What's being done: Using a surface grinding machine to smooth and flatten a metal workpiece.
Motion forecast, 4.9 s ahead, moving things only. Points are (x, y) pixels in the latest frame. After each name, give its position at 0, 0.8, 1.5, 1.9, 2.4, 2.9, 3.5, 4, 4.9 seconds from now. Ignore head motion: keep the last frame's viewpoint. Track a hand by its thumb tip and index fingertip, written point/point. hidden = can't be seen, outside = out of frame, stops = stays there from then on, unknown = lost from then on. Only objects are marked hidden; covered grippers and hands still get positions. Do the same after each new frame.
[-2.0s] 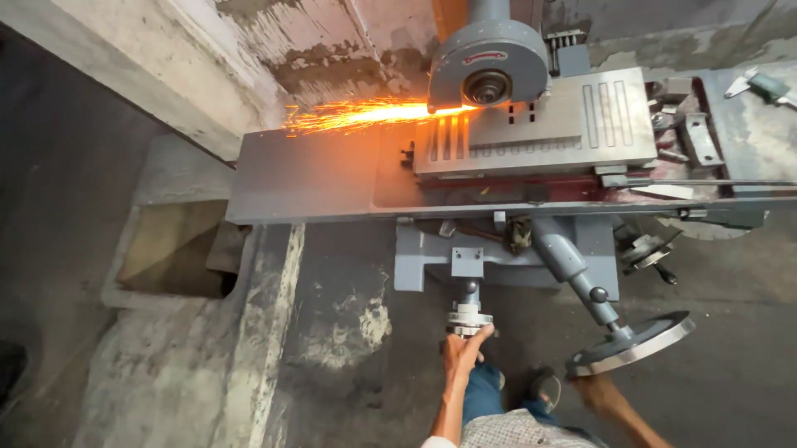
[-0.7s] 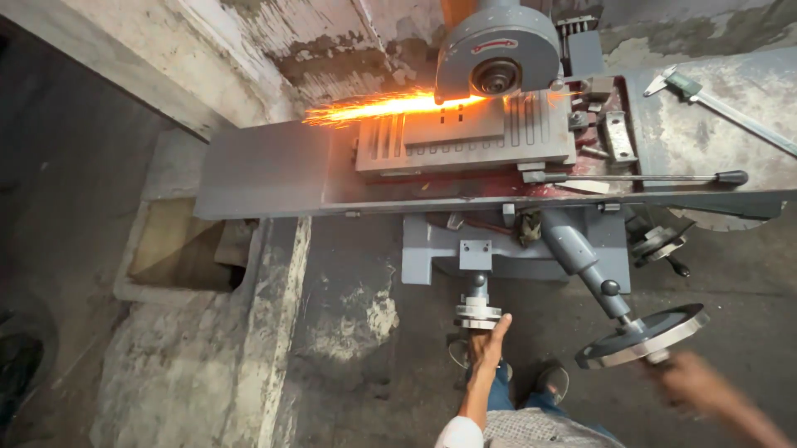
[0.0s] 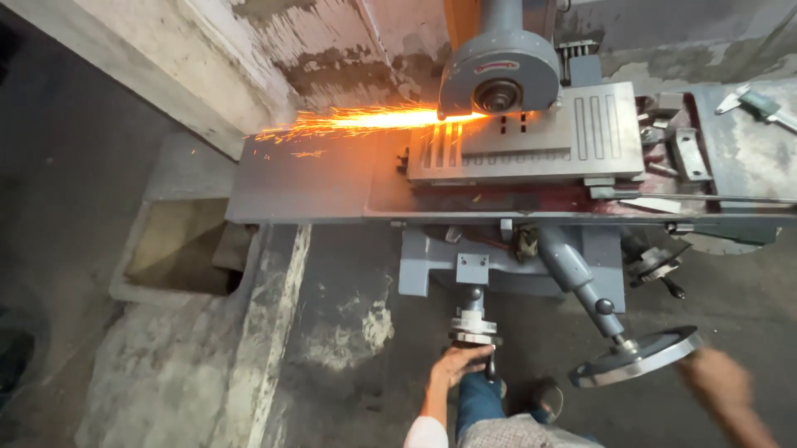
large grey handwheel with chrome rim: (635, 357) (642, 342) (639, 352) (640, 353) (635, 347) (630, 351) (633, 345) (632, 342) (647, 364)
left hand: (488, 345)/(487, 338) (506, 339)/(495, 335) (502, 343)/(495, 334) (500, 340)/(486, 329) (430, 325)/(432, 319) (439, 313)/(449, 326) (453, 332)/(441, 318) (438, 311)/(457, 331) (447, 323)/(459, 328)
right hand: (674, 362)/(685, 363) (590, 388)/(601, 394) (626, 367)/(631, 349) (576, 387)/(587, 387) (632, 371)/(649, 366) (645, 356)/(656, 364) (677, 357)/(676, 361) (674, 335)/(673, 335) (580, 403)/(583, 403)

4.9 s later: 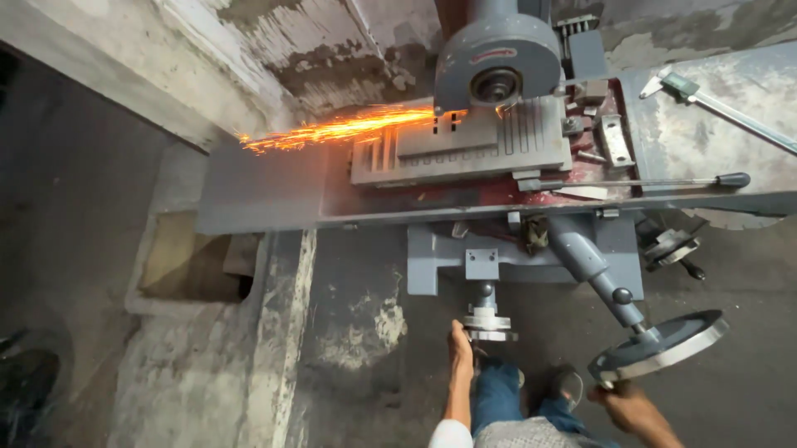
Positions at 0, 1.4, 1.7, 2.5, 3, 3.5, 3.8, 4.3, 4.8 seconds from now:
large grey handwheel with chrome rim: (659, 347) (640, 331) (641, 323) (649, 337) (652, 330) (655, 331) (646, 331) stops
small chrome handwheel with black handle: (489, 333) (476, 322) (473, 319) (480, 324) (483, 321) (484, 322) (479, 323) stops
left hand: (454, 320)/(467, 324) (482, 322)/(453, 308) (492, 318)/(444, 310) (439, 313)/(445, 320) (475, 316)/(474, 336) (468, 318)/(485, 326) (459, 318)/(493, 322) (456, 320)/(482, 322) (500, 325)/(498, 322)
right hand: (594, 391)/(597, 391) (684, 340)/(692, 343) (645, 357)/(656, 366) (634, 352)/(635, 340) (580, 367)/(592, 367) (649, 340)/(659, 321) (703, 361)/(683, 342) (632, 369)/(645, 376) (590, 376)/(598, 381)

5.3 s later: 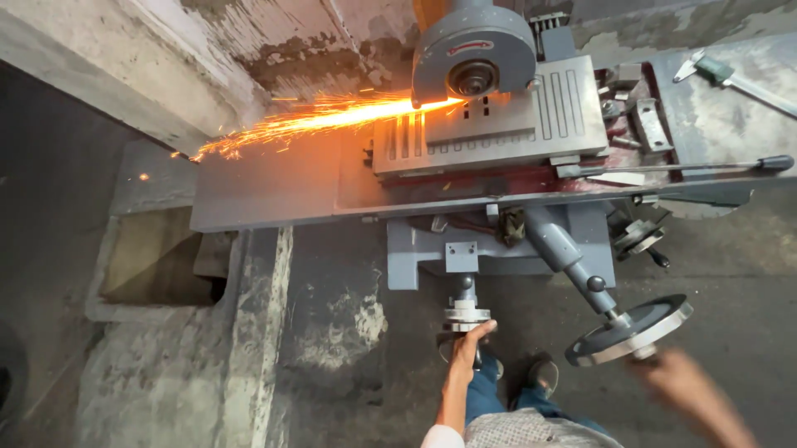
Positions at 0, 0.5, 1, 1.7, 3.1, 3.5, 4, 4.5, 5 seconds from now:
left hand: (490, 326)/(488, 322) (490, 324)/(487, 321) (498, 318)/(483, 323) (487, 334)/(483, 328) (413, 315)/(419, 322) (428, 312)/(438, 324) (431, 310)/(442, 322) (437, 309)/(458, 330) (437, 313)/(473, 320)
right hand: (633, 367)/(633, 364) (675, 328)/(688, 334) (637, 370)/(627, 361) (681, 320)/(689, 324) (637, 366)/(629, 361) (666, 322)/(668, 328) (588, 384)/(581, 377) (564, 369)/(566, 365) (580, 378)/(581, 365)

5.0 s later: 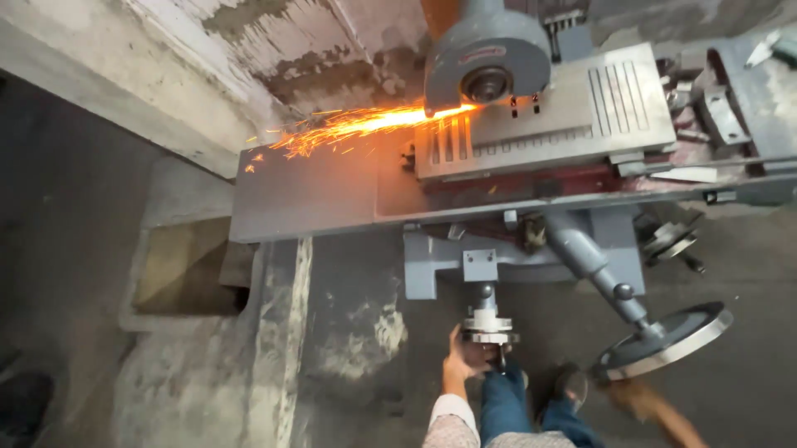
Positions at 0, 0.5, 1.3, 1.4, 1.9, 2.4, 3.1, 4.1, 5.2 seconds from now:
large grey handwheel with chrome rim: (663, 342) (661, 325) (674, 346) (670, 345) (668, 333) (673, 333) (668, 335) (666, 320) (657, 337)
small chrome handwheel with black handle: (489, 336) (491, 321) (502, 335) (499, 333) (496, 325) (499, 326) (494, 328) (495, 319) (488, 330)
left hand: (461, 316)/(498, 323) (456, 313)/(473, 321) (487, 333)/(487, 321) (483, 331)/(485, 321) (501, 329)/(472, 313) (439, 333)/(439, 320) (460, 320)/(486, 333) (462, 310)/(495, 329) (473, 331)/(484, 337)
right hand: (611, 383)/(612, 369) (711, 346)/(702, 340) (616, 380)/(619, 383) (653, 355)/(652, 342) (595, 380)/(599, 381) (667, 340)/(672, 328) (615, 393)/(611, 391) (727, 340)/(734, 344) (691, 368)/(681, 357)

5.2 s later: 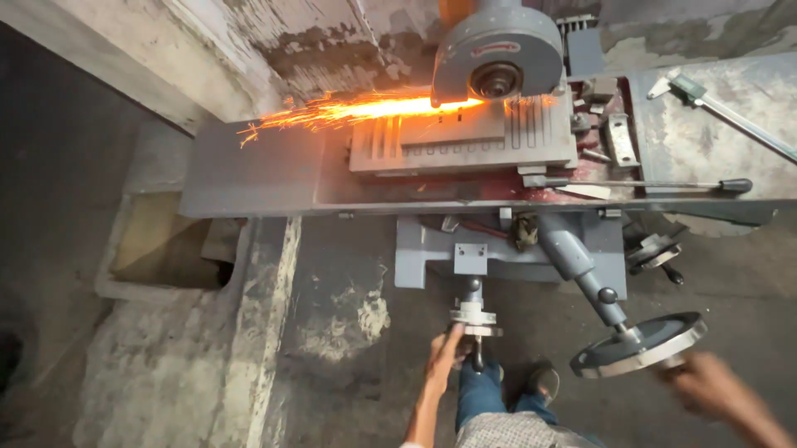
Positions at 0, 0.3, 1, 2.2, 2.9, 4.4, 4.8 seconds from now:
left hand: (458, 329)/(468, 335) (484, 334)/(489, 339) (490, 334)/(490, 332) (523, 334)/(523, 324) (518, 336)/(515, 327) (486, 327)/(456, 324) (400, 312)/(413, 323)
right hand: (669, 378)/(660, 366) (603, 384)/(598, 379) (591, 393)/(598, 401) (598, 369)/(605, 367) (590, 388)/(588, 387) (696, 348)/(709, 342) (610, 366)/(619, 365)

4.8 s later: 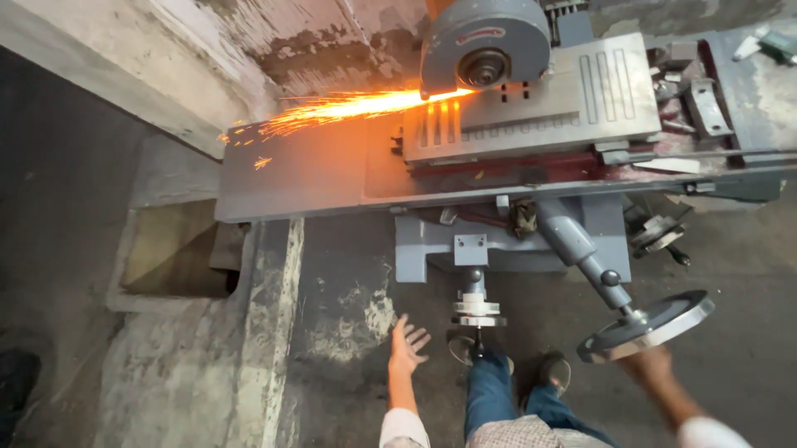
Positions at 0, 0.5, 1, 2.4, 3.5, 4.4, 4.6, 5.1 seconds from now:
large grey handwheel with chrome rim: (645, 327) (654, 340) (652, 333) (627, 335) (641, 326) (647, 327) (651, 329) (653, 337)
small chrome handwheel with black handle: (478, 320) (482, 334) (482, 327) (466, 332) (476, 323) (481, 323) (484, 326) (479, 331)
left hand: (400, 314)/(414, 325) (455, 315)/(482, 334) (447, 311)/(470, 318) (456, 328)/(454, 320) (435, 311)/(438, 320) (474, 320)/(472, 336) (471, 320)/(474, 339) (450, 325)/(490, 334)
right hand: (611, 351)/(620, 350) (599, 373)/(609, 370) (601, 388)/(598, 382) (632, 369)/(648, 378) (579, 365)/(577, 360) (676, 364)/(659, 354) (695, 336)/(672, 326) (692, 348)/(673, 338)

